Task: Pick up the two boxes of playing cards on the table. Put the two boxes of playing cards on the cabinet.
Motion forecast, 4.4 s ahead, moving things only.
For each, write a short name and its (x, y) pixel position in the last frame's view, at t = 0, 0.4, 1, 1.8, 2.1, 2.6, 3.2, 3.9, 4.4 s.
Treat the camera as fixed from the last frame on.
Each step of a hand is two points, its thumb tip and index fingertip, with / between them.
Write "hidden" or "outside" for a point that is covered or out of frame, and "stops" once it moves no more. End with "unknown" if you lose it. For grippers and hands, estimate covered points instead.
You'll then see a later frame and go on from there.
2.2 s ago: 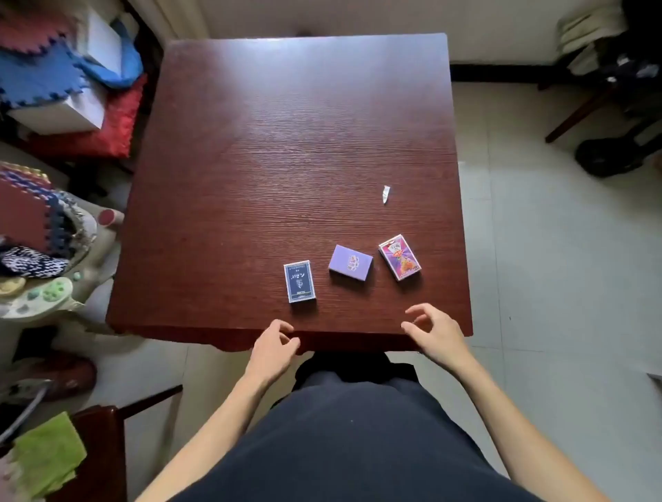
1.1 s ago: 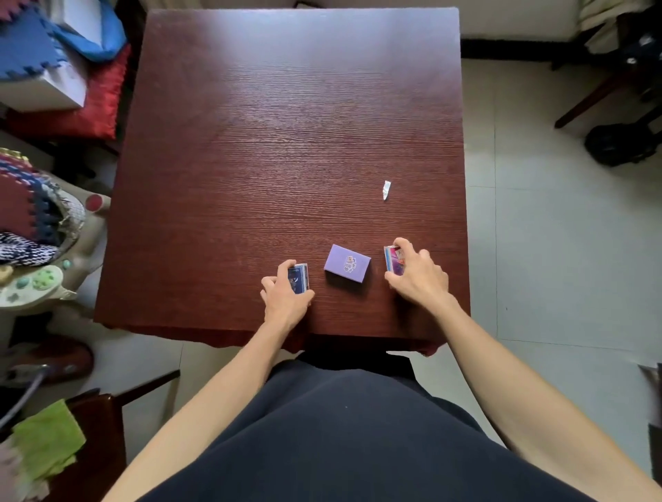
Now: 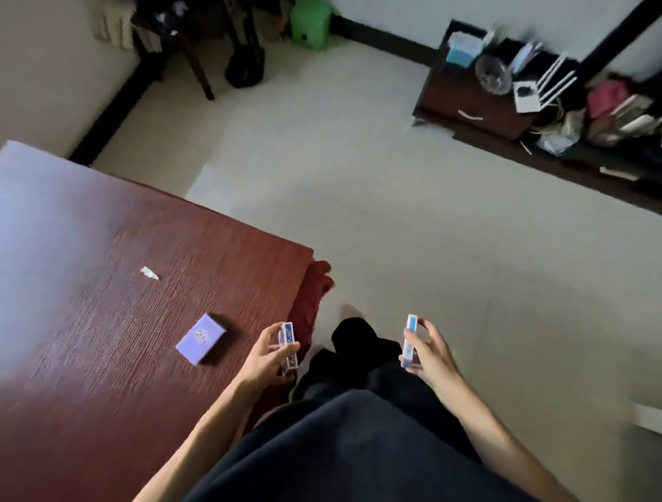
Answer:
dark blue playing card box: (288, 346) (372, 303) (455, 248) (486, 122) (515, 88) (516, 48) outside outside (465, 47)
colorful pink playing card box: (410, 341) (474, 356) (552, 285) (562, 165) (580, 127) (588, 71) (581, 24) (558, 14) (492, 60)
left hand: (298, 346)/(290, 327) (389, 307)/(378, 284) (474, 251)/(458, 235) (504, 118)/(489, 111) (533, 82)/(518, 77) (533, 37)/(518, 36) outside outside (476, 42)/(467, 37)
right hand: (405, 333)/(411, 322) (471, 349)/(479, 342) (553, 278)/(558, 273) (563, 157)/(567, 156) (583, 120)/(587, 116) (594, 59)/(593, 62) (588, 9)/(587, 15) outside/(561, 3) (490, 53)/(494, 52)

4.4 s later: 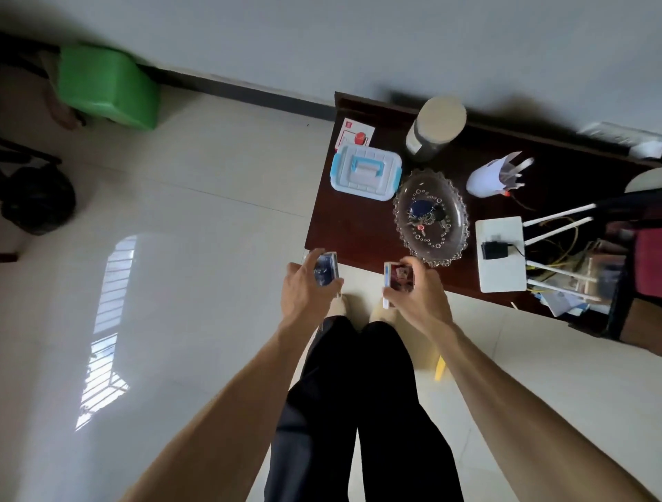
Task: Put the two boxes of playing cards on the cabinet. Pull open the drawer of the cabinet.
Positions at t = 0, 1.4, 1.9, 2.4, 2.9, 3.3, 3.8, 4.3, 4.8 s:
dark blue playing card box: (326, 270) (338, 227) stops
colorful pink playing card box: (398, 281) (371, 232) stops
dark wooden drawer: (404, 275) (404, 275) (404, 275) (404, 275) (404, 277) (403, 286) (401, 286) (398, 292) (392, 306)
left hand: (342, 281)/(325, 252) (351, 235)/(331, 209) (353, 291)/(354, 293) (365, 276)/(368, 271) (366, 268)/(365, 264) (359, 277)/(353, 272) (358, 278)/(350, 274) (355, 287)/(352, 285) (349, 312)/(346, 311)
right hand: (384, 293)/(400, 265) (365, 246)/(377, 224) (396, 307)/(402, 295) (396, 294)/(402, 279) (396, 296)/(402, 281) (389, 307)/(397, 292) (451, 298)/(438, 309) (446, 311)/(437, 318) (440, 334)/(430, 342)

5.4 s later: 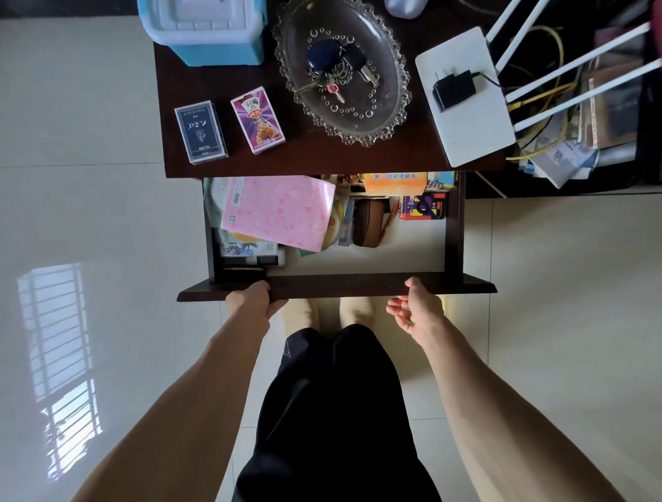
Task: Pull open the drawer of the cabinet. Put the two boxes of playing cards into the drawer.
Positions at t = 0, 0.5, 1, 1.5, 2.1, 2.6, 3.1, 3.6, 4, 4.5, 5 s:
dark blue playing card box: (201, 132) (201, 132) (201, 132) (204, 133) (227, 192) (306, 266) (319, 269) (328, 263) (327, 264) (344, 277) (348, 274)
colorful pink playing card box: (258, 120) (258, 120) (258, 120) (251, 125) (276, 182) (385, 259) (420, 242) (424, 238) stops
left hand: (270, 292)/(264, 292) (271, 299)/(276, 312) (232, 208)/(204, 176) (201, 170)/(185, 100) (247, 225)/(208, 176) (328, 280)/(289, 258) (340, 281)/(302, 259) (350, 276)/(310, 253) (344, 280)/(308, 248) (346, 308)/(332, 252) (345, 307)/(332, 247)
right hand: (406, 288)/(396, 301) (402, 296)/(393, 320) (292, 202)/(297, 183) (269, 145)/(235, 90) (263, 217)/(281, 159) (363, 262)/(397, 252) (397, 246)/(438, 238) (403, 240)/(427, 237) (411, 237)/(433, 233) (349, 310)/(340, 251) (339, 306)/(355, 250)

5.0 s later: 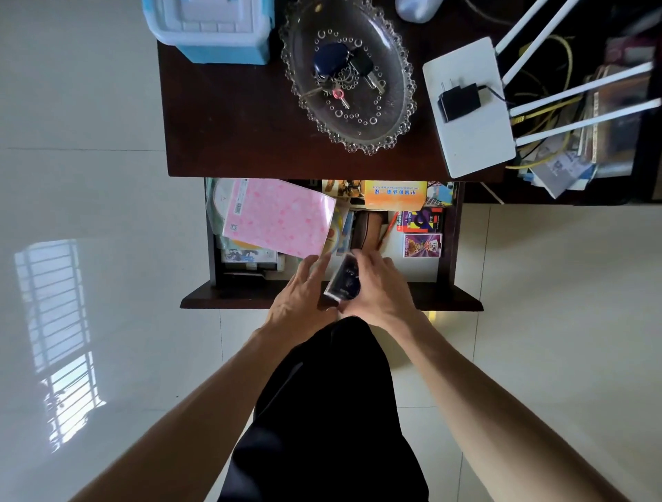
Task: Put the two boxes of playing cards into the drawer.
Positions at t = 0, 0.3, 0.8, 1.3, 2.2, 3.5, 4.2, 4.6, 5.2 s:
dark blue playing card box: (344, 279) (394, 268) (413, 267) (416, 266) (417, 270) hidden hidden hidden hidden
left hand: (341, 311)/(330, 253) (319, 307)/(307, 287) (315, 307)/(304, 293) stops
right hand: (335, 310)/(353, 255) (374, 283)/(413, 265) (394, 274)/(425, 269) (403, 274)/(427, 271) (404, 275)/(418, 266) unknown

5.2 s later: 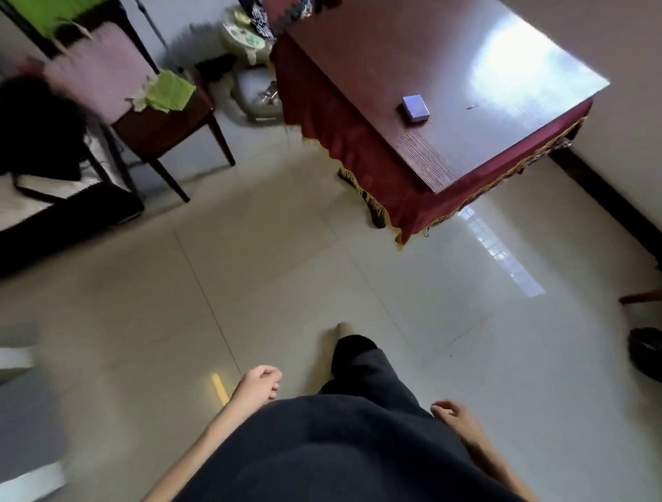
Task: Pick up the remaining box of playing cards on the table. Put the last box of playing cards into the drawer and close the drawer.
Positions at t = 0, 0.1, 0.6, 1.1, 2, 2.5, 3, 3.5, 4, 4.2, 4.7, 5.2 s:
lavender playing card box: (415, 108) (415, 108) (415, 108) (415, 108) (415, 108) (419, 104) (419, 106) (375, 140) (285, 230) (262, 265) (273, 349) (306, 476)
left hand: (278, 379)/(279, 381) (276, 350)/(277, 352) (207, 266)/(211, 269) (203, 168)/(205, 174) (301, 88)/(301, 94) (316, 69)/(316, 76) (307, 66)/(308, 72) (316, 78)/(313, 82) (344, 143)/(344, 147) (347, 178)/(347, 181) (355, 229)/(354, 229) (424, 368)/(420, 363)
right hand: (434, 417)/(431, 418) (422, 397)/(419, 400) (354, 247)/(352, 252) (330, 188)/(328, 191) (377, 143)/(375, 142) (411, 84)/(428, 105) (407, 89)/(424, 106) (376, 115)/(382, 136) (289, 216)/(286, 227) (266, 256)/(264, 261) (278, 350)/(271, 343) (314, 492)/(315, 489)

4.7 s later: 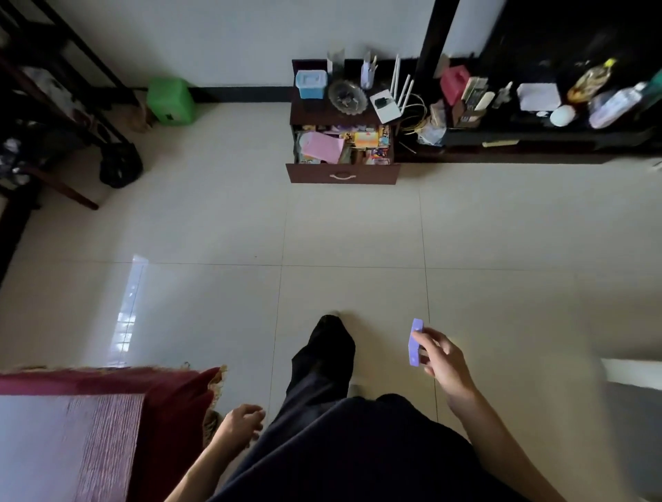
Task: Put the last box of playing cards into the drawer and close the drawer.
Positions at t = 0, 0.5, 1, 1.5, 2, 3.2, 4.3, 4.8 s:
lavender playing card box: (416, 342) (430, 236) (437, 149) (412, 90) (397, 74) (375, 143) (377, 169) (377, 161)
left hand: (259, 419)/(259, 421) (299, 251)/(299, 256) (320, 190)/(321, 193) (294, 156)/(295, 164) (310, 74)/(311, 83) (323, 149)/(324, 151) (321, 167)/(321, 167) (320, 162)/(321, 167)
right hand: (416, 334)/(416, 347) (432, 226)/(429, 228) (440, 136)/(436, 144) (414, 75)/(413, 90) (398, 59)/(398, 73) (367, 142)/(380, 140) (371, 170)/(381, 164) (370, 158)/(375, 161)

